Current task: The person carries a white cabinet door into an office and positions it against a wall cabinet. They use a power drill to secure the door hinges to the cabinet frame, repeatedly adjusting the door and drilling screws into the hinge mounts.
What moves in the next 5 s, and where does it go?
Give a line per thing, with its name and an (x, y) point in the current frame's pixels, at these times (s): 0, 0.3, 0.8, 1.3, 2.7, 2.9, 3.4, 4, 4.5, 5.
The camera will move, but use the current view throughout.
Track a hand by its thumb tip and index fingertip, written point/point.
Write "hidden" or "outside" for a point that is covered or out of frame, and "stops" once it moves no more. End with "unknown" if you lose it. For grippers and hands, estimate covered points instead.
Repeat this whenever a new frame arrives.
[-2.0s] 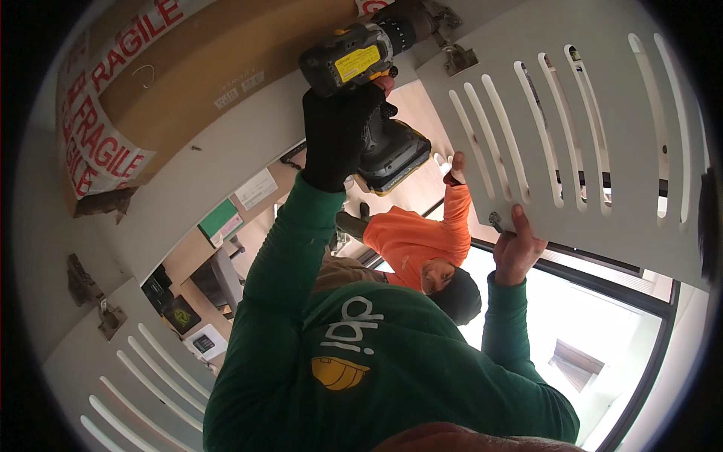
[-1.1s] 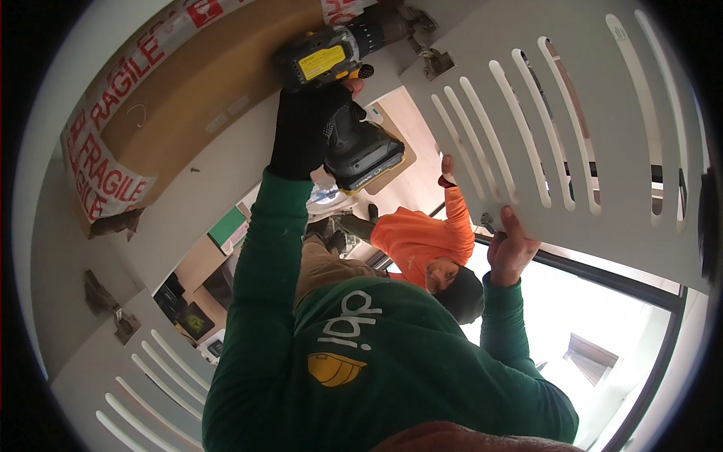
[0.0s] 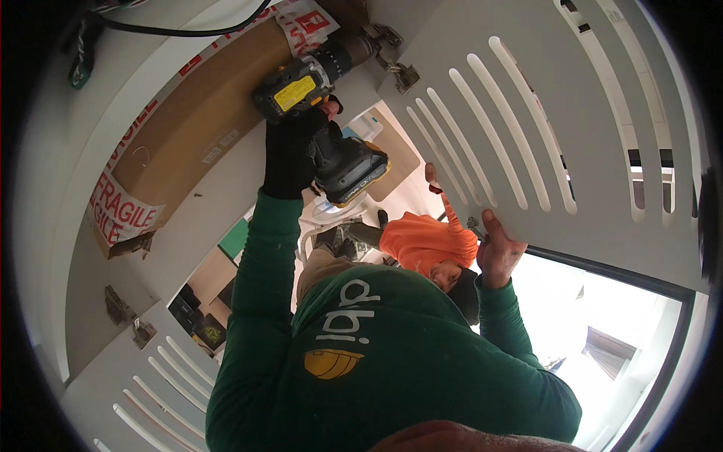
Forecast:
black and yellow cordless drill: (319, 115) (319, 115) (318, 111) (322, 106) (292, 222) (295, 214) (325, 144) (303, 98) (216, 53) (238, 49)
white slotted cabinet door: (542, 130) (542, 129) (544, 130) (554, 118) (622, 71) stops
left hand: (326, 112)/(324, 97) (325, 113)/(324, 96) (328, 111)/(326, 91) (324, 103)/(331, 87) (284, 228)/(276, 208) (284, 222)/(282, 198) (354, 181)/(298, 113) (384, 157)/(302, 24) (310, 92)/outside (314, 70)/outside
right hand: (489, 213)/(494, 202) (491, 212)/(497, 200) (489, 212)/(495, 200) (490, 208)/(505, 187) (328, 93)/(327, 87) (372, 101)/(361, 96) (620, 14)/outside unknown

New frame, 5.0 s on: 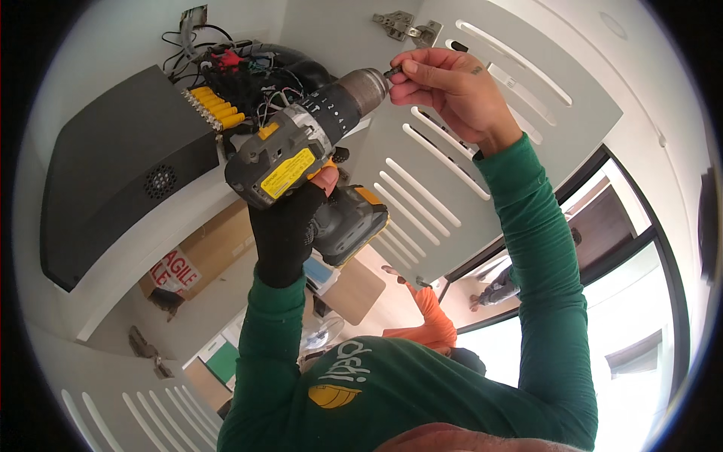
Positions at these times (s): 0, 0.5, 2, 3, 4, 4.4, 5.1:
black and yellow cordless drill: (311, 169) (319, 131) (345, 101) (336, 105) (336, 105) (338, 106) (231, 273)
white slotted cabinet door: (469, 156) (469, 156) (469, 156) (484, 137) (481, 134) (481, 136) (480, 144)
small metal screw: (400, 69) (385, 34) hidden hidden hidden hidden hidden
left hand: (329, 174)/(304, 147) (339, 126)/(312, 99) (362, 78)/(355, 69) (339, 53)/(343, 49) (341, 51)/(344, 48) (340, 54)/(346, 48) (226, 291)/(201, 260)
right hand: (410, 61)/(394, 62) (403, 73)/(386, 68) (545, 242)/(539, 200) (519, 203)/(572, 171) (516, 195)/(570, 172) (518, 195)/(569, 170) (321, 226)/(318, 222)

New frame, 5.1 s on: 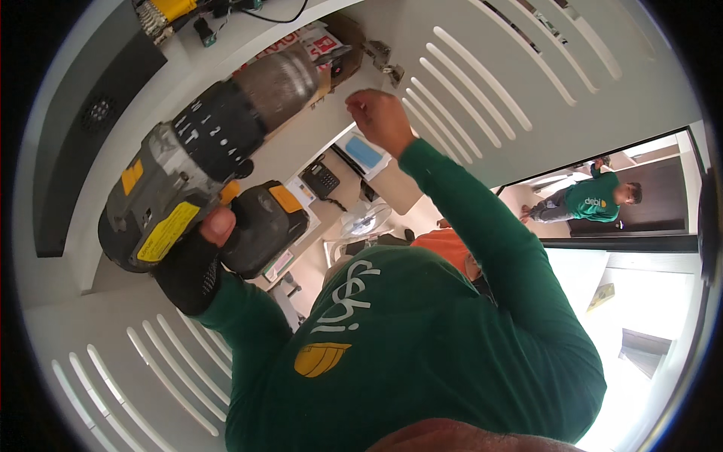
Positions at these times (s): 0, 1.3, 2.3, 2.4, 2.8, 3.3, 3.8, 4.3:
black and yellow cordless drill: (209, 186) (237, 181) (296, 156) (298, 154) (296, 107) outside outside outside
small metal screw: hidden hidden (416, 47) (417, 44) outside hidden hidden hidden
left hand: (201, 211)/(174, 179) (246, 196)/(215, 167) (301, 171)/(281, 135) (304, 168)/(282, 132) (313, 113)/(282, 83) outside outside outside
right hand: (355, 110)/(351, 106) (355, 97)/(348, 97) (434, 44)/(418, 38) (433, 43)/(417, 35) outside outside unknown

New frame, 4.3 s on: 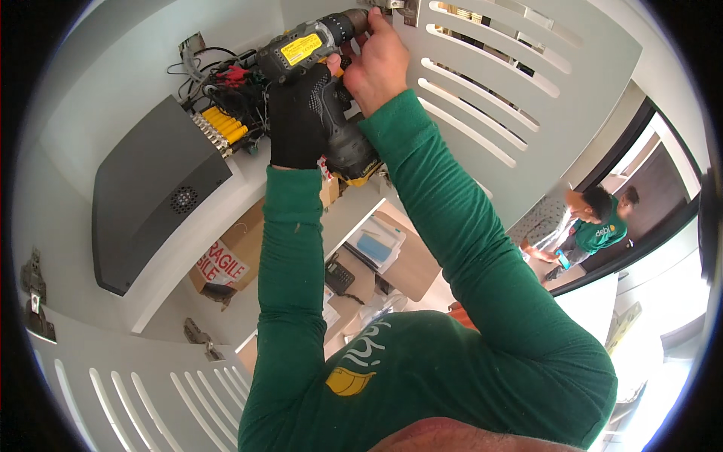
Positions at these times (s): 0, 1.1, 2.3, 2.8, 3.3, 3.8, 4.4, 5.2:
black and yellow cordless drill: (325, 79) (325, 78) (329, 93) (327, 96) (329, 96) (330, 102) (333, 101) (290, 273)
white slotted cabinet door: (499, 96) (499, 96) (499, 96) (499, 96) (499, 96) (488, 99) (479, 153) (479, 153)
left hand: (337, 63)/(333, 60) (343, 72)/(343, 58) (320, 52)/(323, 43) (320, 54)/(324, 43) (323, 50)/(328, 43) (324, 50)/(332, 46) (327, 43)/(335, 37) (306, 286)/(281, 259)
right hand: (380, 11)/(359, 13) (377, 9)/(357, 13) (657, 242)/(680, 188) (645, 185)/(650, 144) (636, 179)/(638, 134) (622, 179)/(616, 131) (636, 198)/(636, 147) (340, 209)/(336, 204)

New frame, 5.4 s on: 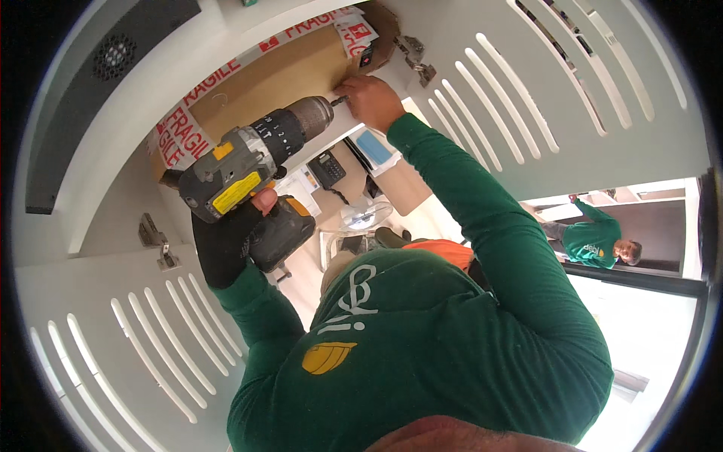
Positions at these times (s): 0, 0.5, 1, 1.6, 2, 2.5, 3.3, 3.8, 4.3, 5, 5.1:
black and yellow cordless drill: (254, 179) (264, 184) (314, 179) (352, 175) (381, 179) (391, 179) (357, 135) (365, 109) (363, 104) (364, 107) (369, 107)
left hand: (266, 195)/(240, 164) (273, 198)/(256, 176) (322, 183)/(308, 170) (364, 188)/(354, 172) (384, 206)/(382, 181) (375, 207)/(385, 189) (369, 137)/(359, 118) (382, 113)/(377, 96) (382, 104)/(374, 91) (375, 103)/(378, 97) (387, 122)/(385, 104)
right hand: (350, 101)/(339, 92) (351, 99)/(342, 93) (375, 101)/(367, 100) (393, 98)/(379, 94) (401, 92)/(388, 90) (405, 95)/(389, 96) (405, 72)/(389, 69) (415, 66)/(394, 57) (416, 62)/(392, 55) (416, 76)/(404, 71) (416, 82)/(405, 75)

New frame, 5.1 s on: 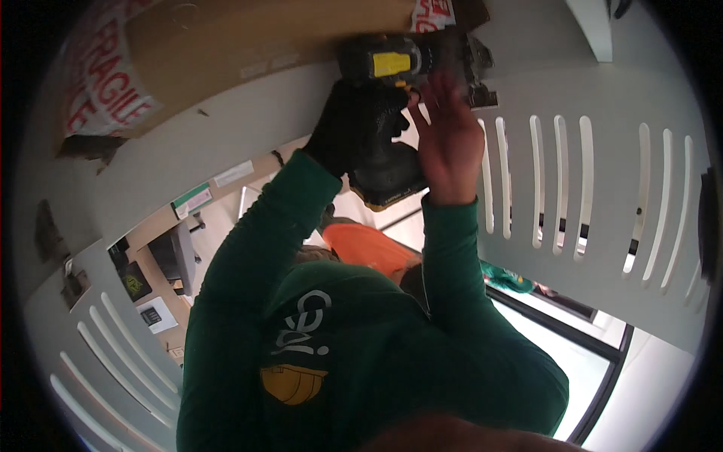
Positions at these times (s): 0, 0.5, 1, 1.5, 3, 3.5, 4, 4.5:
black and yellow cordless drill: (390, 96) (382, 93) (386, 93) (388, 90) (262, 189) (293, 190) (327, 177) (327, 176)
small metal screw: hidden hidden hidden hidden hidden (388, 103) (421, 98) (415, 99)
left hand: (405, 125)/(412, 102) (398, 91)/(403, 87) (399, 84)/(405, 87) (402, 87)/(406, 86) (241, 199)/(252, 174) (306, 209)/(295, 184) (343, 196)/(334, 169) (340, 196)/(330, 170)
right hand: (460, 94)/(447, 77) (462, 144)/(467, 114) (480, 150)/(484, 117) (491, 155)/(493, 121) (366, 80)/(364, 69) (414, 87)/(406, 83) (432, 102)/(416, 97) (427, 103)/(413, 98)

